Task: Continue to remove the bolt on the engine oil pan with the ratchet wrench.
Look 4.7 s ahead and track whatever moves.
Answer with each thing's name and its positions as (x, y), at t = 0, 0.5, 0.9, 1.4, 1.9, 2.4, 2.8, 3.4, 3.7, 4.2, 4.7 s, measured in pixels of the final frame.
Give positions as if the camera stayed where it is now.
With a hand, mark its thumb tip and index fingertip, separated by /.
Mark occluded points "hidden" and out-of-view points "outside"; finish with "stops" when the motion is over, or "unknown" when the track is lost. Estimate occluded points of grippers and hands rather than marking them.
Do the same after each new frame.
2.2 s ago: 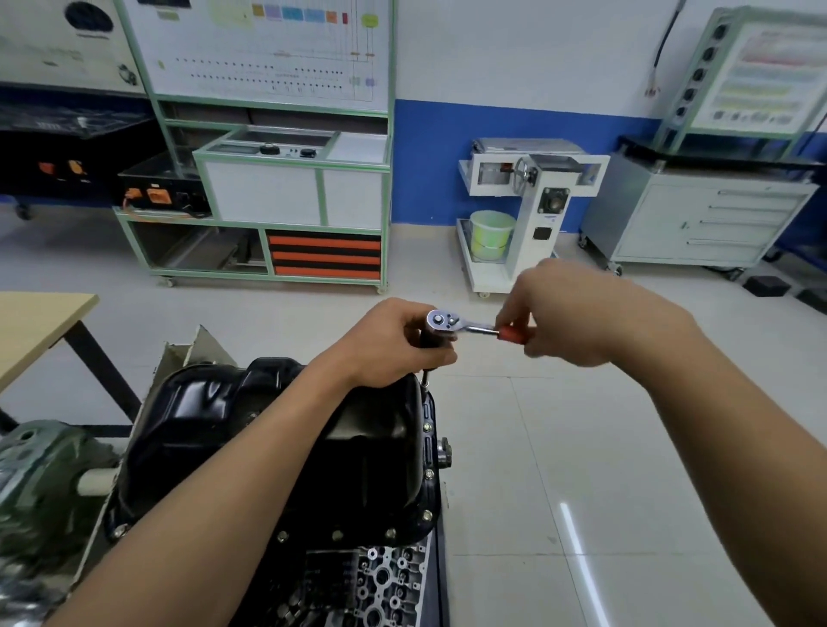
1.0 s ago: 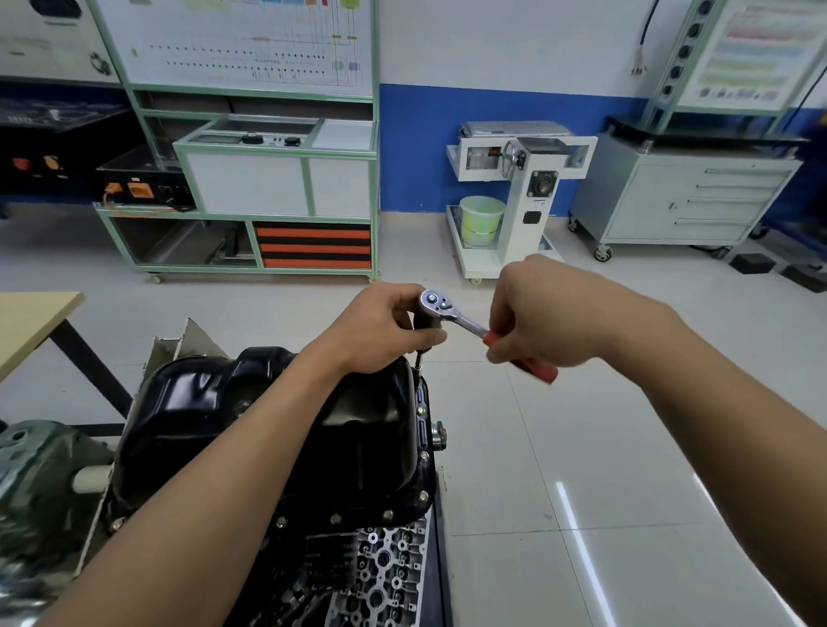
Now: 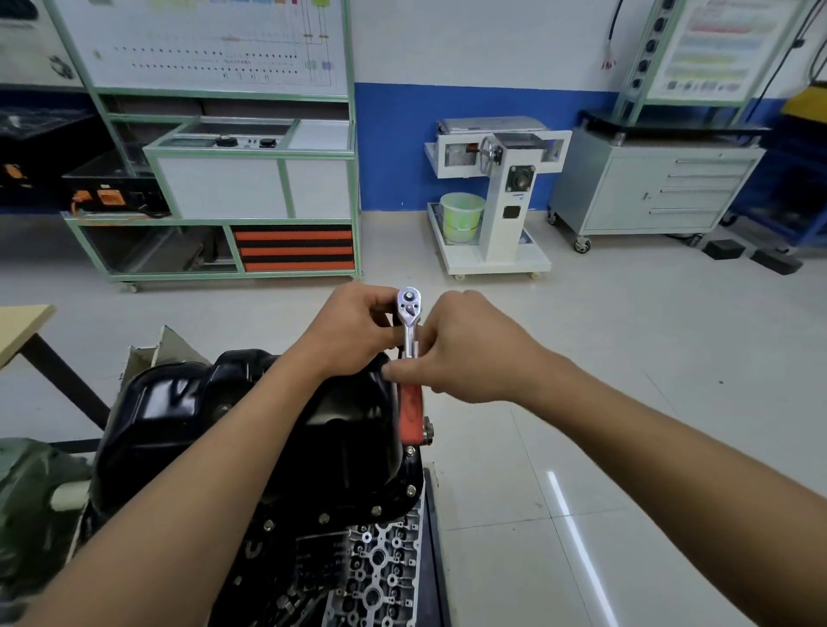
red-handled ratchet wrench with socket extension: (410, 336) (438, 287) (416, 282) (419, 328) (417, 284) (435, 327) (429, 326) (412, 281) (439, 317) (432, 319) (416, 278)
left hand: (408, 336)/(421, 328) (422, 332)/(406, 312) (417, 323)/(414, 321) (417, 322)/(414, 324) (419, 330)/(419, 321) (422, 327)/(426, 321) (423, 325)/(424, 318) (420, 331)/(415, 323) (429, 324)/(423, 318) (420, 323)/(420, 322) (414, 318)/(414, 313)
right hand: (387, 368)/(435, 377) (470, 268)/(456, 277) (433, 263)/(427, 270) (421, 377)/(457, 384) (460, 251)/(420, 258) (429, 365)/(483, 370) (430, 372)/(480, 381) (426, 254)/(410, 256) (443, 346)/(467, 350) (475, 354)/(491, 360) (449, 258)/(433, 254)

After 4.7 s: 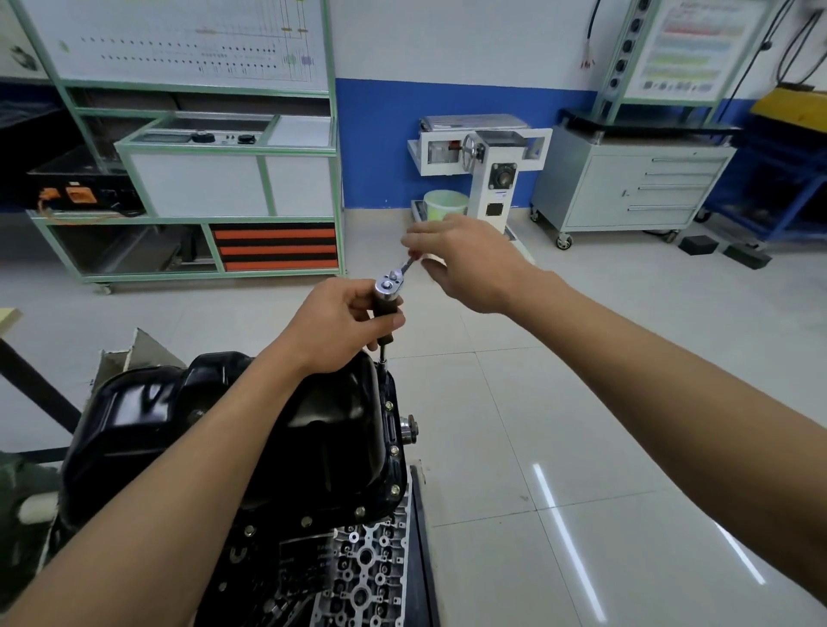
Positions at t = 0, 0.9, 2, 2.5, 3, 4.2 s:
red-handled ratchet wrench with socket extension: (397, 277) (422, 291) (406, 326) (394, 274) (393, 328) (392, 330)
left hand: (396, 317)/(396, 312) (409, 331)/(408, 310) (401, 324)/(409, 310) (399, 326)/(401, 315) (396, 327)/(399, 322) (394, 330)/(383, 323)
right hand: (430, 256)/(413, 253) (455, 278)/(446, 286) (404, 374)/(449, 370) (430, 257)/(381, 252) (356, 352)/(413, 377) (357, 350)/(426, 368)

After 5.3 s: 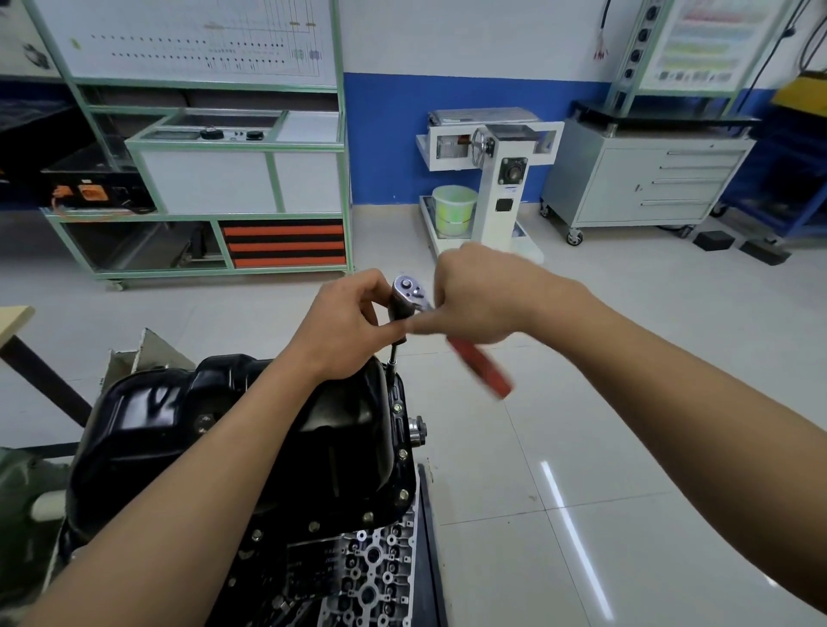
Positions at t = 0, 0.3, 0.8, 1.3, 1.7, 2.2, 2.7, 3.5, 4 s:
red-handled ratchet wrench with socket extension: (424, 310) (410, 316) (397, 291) (411, 305) (403, 312) (390, 286) (398, 317) (408, 287) (393, 319)
left hand: (413, 326)/(394, 314) (408, 330)/(396, 310) (410, 337)/(412, 322) (419, 317)/(413, 317) (414, 329)/(397, 325) (406, 328)/(408, 321) (395, 336)/(399, 332) (410, 339)/(412, 325) (376, 334)/(403, 334)
right hand: (404, 317)/(461, 319) (384, 332)/(441, 328) (426, 291)/(388, 296) (398, 306)/(442, 305) (383, 320)/(434, 314) (416, 281)/(368, 285) (372, 327)/(431, 336) (423, 284)/(398, 290) (366, 331)/(414, 336)

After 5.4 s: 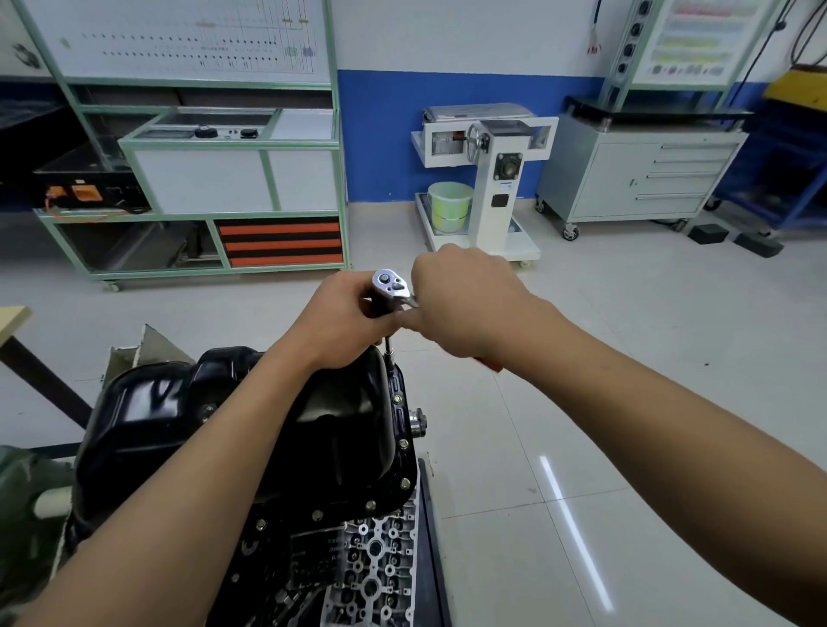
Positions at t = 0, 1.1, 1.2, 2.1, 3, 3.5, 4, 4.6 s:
red-handled ratchet wrench with socket extension: (408, 301) (395, 314) (393, 314) (410, 281) (397, 283) (408, 304) (417, 296) (410, 281)
left hand: (410, 318)/(401, 316) (406, 324)/(408, 315) (392, 327)/(401, 318) (412, 318)/(405, 300) (411, 325)/(409, 314) (415, 314)/(406, 310) (410, 324)/(417, 305) (411, 314)/(407, 309)
right hand: (405, 304)/(432, 297) (379, 321)/(432, 328) (373, 324)/(423, 335) (429, 281)/(421, 287) (430, 273)/(391, 281) (396, 304)/(432, 308) (425, 302)/(435, 297) (427, 281)/(421, 277)

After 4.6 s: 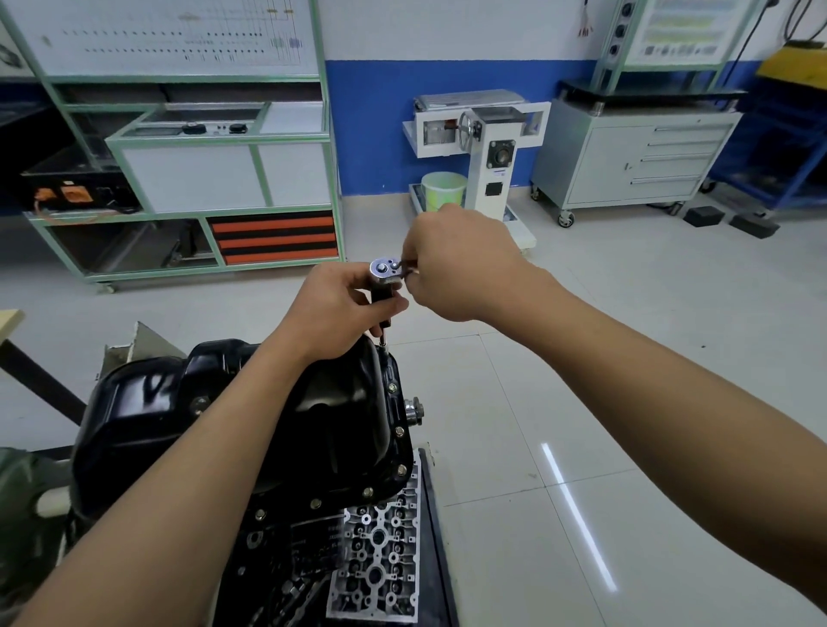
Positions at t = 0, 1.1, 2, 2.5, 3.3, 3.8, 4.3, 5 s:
red-handled ratchet wrench with socket extension: (398, 269) (396, 268) (396, 274) (402, 275) (399, 272) (409, 279) (397, 286) (432, 294)
left hand: (401, 302)/(396, 297) (405, 308)/(407, 296) (404, 318)/(412, 300) (409, 304)/(411, 294) (400, 321)/(409, 301) (399, 308)/(404, 293) (401, 322)/(391, 306) (380, 320)/(394, 319)
right hand: (415, 268)/(409, 264) (418, 271)/(407, 268) (425, 273)/(398, 272) (406, 282)/(432, 277) (426, 275)/(396, 266) (417, 281)/(442, 273) (411, 288)/(413, 285) (401, 312)/(428, 304)

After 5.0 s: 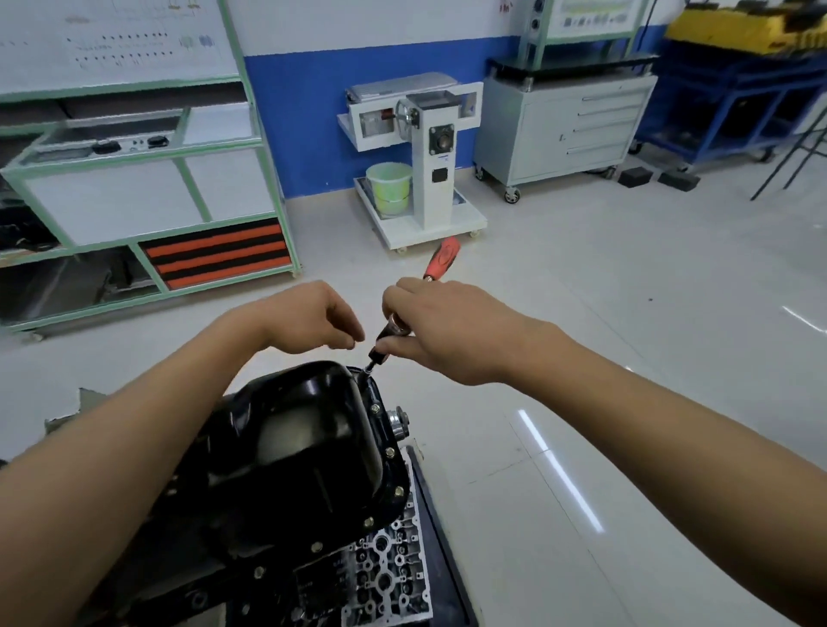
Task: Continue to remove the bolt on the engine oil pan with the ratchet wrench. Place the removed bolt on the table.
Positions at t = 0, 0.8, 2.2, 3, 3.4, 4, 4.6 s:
red-handled ratchet wrench with socket extension: (403, 317) (417, 322) (436, 238) outside outside outside outside
left hand: (351, 344)/(366, 341) (373, 360)/(362, 372) (339, 314)/(346, 332) outside outside outside outside
right hand: (375, 342)/(400, 327) (389, 344)/(401, 325) (417, 236)/(424, 240) outside outside outside outside

